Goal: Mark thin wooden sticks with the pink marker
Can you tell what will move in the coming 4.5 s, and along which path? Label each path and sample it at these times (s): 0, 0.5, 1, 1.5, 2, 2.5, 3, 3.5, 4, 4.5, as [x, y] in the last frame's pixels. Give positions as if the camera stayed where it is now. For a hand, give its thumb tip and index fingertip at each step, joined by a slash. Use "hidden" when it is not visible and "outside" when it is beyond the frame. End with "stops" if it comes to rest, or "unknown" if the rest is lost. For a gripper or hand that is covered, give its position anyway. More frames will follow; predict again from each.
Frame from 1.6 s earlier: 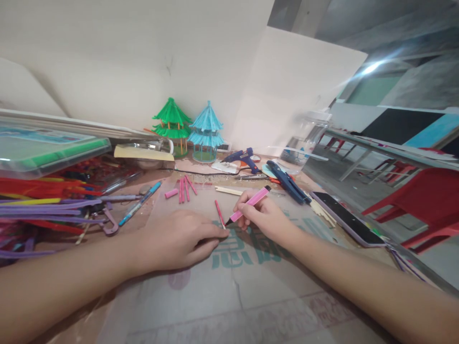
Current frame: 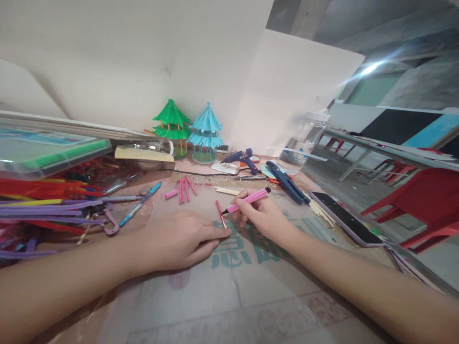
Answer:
right hand: [231, 201]/[235, 206] [232, 206]/[237, 212] [232, 201]/[235, 208] [233, 204]/[236, 210] [232, 205]/[236, 210] [233, 199]/[229, 201] [237, 201]/[224, 202] [235, 203]/[237, 205] [231, 207]/[231, 207] [233, 208]/[234, 211]

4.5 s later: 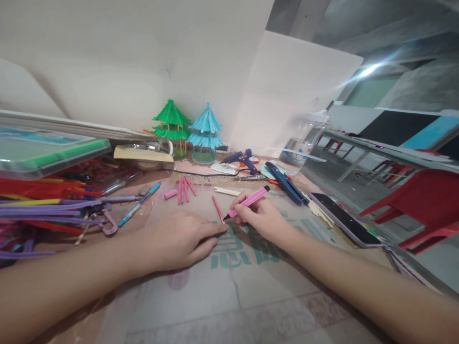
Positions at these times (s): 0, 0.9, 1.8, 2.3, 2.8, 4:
left hand: [213, 238]/[227, 232] [213, 238]/[224, 234] [212, 237]/[225, 233] [212, 236]/[224, 234] [213, 236]/[224, 235] [212, 228]/[217, 215]

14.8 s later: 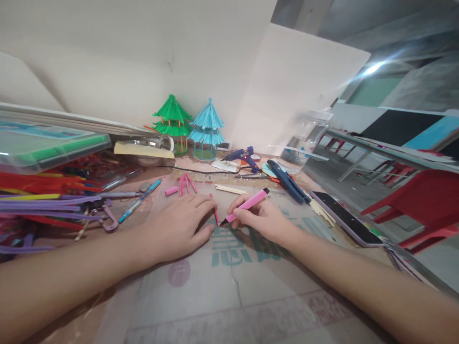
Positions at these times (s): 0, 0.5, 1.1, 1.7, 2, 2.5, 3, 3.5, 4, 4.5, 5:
left hand: [211, 224]/[216, 213] [211, 224]/[215, 214] [211, 224]/[215, 214] [212, 223]/[215, 214] [211, 224]/[215, 215] [211, 224]/[211, 218] stops

